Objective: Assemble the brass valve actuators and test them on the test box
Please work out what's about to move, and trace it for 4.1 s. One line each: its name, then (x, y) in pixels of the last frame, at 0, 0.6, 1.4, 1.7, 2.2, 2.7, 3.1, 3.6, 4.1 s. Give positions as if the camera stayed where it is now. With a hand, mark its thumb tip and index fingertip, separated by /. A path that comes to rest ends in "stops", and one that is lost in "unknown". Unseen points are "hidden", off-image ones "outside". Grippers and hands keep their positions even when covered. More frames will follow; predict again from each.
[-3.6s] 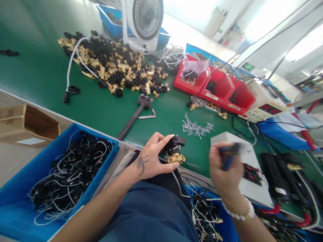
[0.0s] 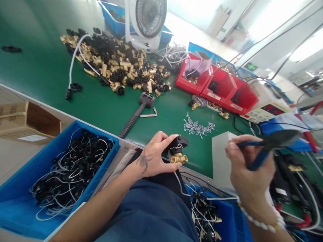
blue-handled cutting pliers: (265, 145) (238, 144) (251, 140) (256, 138) (190, 157) (190, 159) (193, 158) (240, 151) hidden
left hand: (178, 164)/(179, 136) (178, 163)/(179, 136) (179, 164)/(180, 136) (179, 163)/(179, 136) (180, 165)/(181, 137) (178, 163)/(176, 140) (180, 164)/(173, 151) stops

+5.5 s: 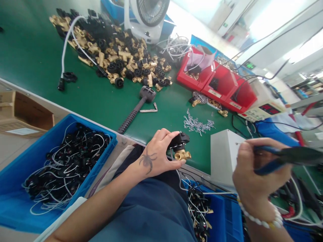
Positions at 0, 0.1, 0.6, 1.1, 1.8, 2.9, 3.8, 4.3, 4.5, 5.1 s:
black actuator with brass valve: (180, 147) (180, 146) (180, 146) (180, 146) (171, 141) (175, 145) (231, 182) (207, 173) (218, 189) (244, 227)
blue-handled cutting pliers: (282, 157) (196, 154) (226, 147) (197, 151) (225, 144) (188, 151) hidden hidden hidden hidden
left hand: (182, 159)/(181, 134) (182, 159)/(180, 134) (182, 159)/(181, 134) (183, 160)/(181, 134) (175, 152)/(169, 129) (177, 157)/(174, 133) (223, 182)/(227, 187) (221, 179)/(204, 154) (237, 212)/(208, 167) outside/(232, 189)
right hand: (227, 145)/(226, 141) (211, 150)/(205, 147) (217, 148)/(211, 143) (211, 150)/(205, 146) (205, 142)/(205, 142) (196, 150)/(191, 147) (245, 184)/(233, 146) (239, 168)/(228, 145) (252, 139)/(250, 136) (239, 138)/(236, 138)

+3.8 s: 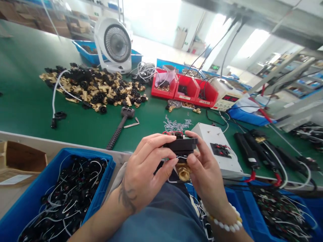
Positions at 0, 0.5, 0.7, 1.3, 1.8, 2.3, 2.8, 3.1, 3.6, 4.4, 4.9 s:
black actuator with brass valve: (182, 155) (175, 157) (179, 164) (189, 179) (183, 171) (185, 173) (186, 173) (184, 171) (184, 171) (176, 160) (170, 161)
left hand: (174, 156)/(176, 158) (179, 156)/(173, 145) (189, 174)/(173, 152) (202, 202)/(181, 158) (178, 161)/(180, 154) (177, 159)/(182, 155) (178, 158)/(185, 155) (174, 155)/(183, 156) (173, 156)/(182, 154) (166, 148)/(167, 140) (152, 144)/(175, 150)
right hand: (187, 153)/(184, 132) (192, 146)/(187, 133) (213, 125)/(213, 123) (208, 128)/(207, 128) (208, 126)/(208, 128) (209, 126)/(208, 128) (209, 127)/(208, 128) (209, 126)/(208, 128) (209, 127)/(208, 128) (212, 125)/(210, 130) (210, 121)/(209, 130)

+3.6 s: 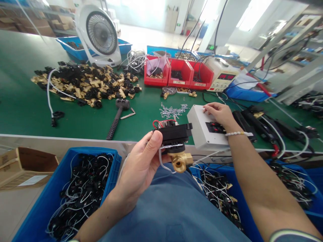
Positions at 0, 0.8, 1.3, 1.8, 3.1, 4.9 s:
black actuator with brass valve: (174, 141) (166, 133) (161, 136) (161, 137) (162, 138) (150, 144)
left hand: (160, 128)/(172, 129) (153, 121)/(158, 119) (144, 123)/(165, 125) (143, 126)/(165, 128) (144, 128)/(168, 130) (143, 125)/(169, 135)
right hand: (204, 107)/(203, 109) (206, 104)/(205, 110) (204, 100)/(205, 111) (207, 105)/(204, 111) (204, 107)/(202, 107) unknown

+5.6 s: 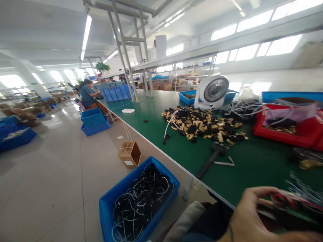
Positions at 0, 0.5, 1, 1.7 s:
black actuator with brass valve: (293, 212) outside outside outside
left hand: outside/(281, 195) outside/(303, 206) outside/(318, 211) outside/(306, 200)

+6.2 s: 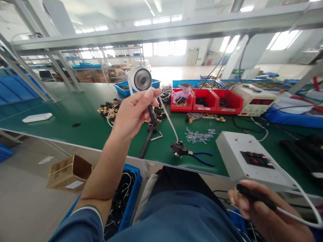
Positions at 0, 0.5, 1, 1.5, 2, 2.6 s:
black actuator with grey cable: (178, 149) (172, 143) (174, 146) (173, 149) (169, 149) (172, 148)
white test cable with black connector: (256, 197) (267, 202) (263, 202) (258, 199) (218, 205) (218, 205)
left hand: (156, 88)/(160, 96) (205, 167)/(194, 164) (212, 185)/(209, 178) (214, 186)/(213, 184) (186, 218)/(189, 206) (170, 148)/(166, 141)
right hand: (254, 197)/(241, 184) (270, 203)/(255, 187) (267, 202)/(249, 190) (258, 198)/(245, 189) (230, 214)/(237, 238) (239, 134)/(236, 141)

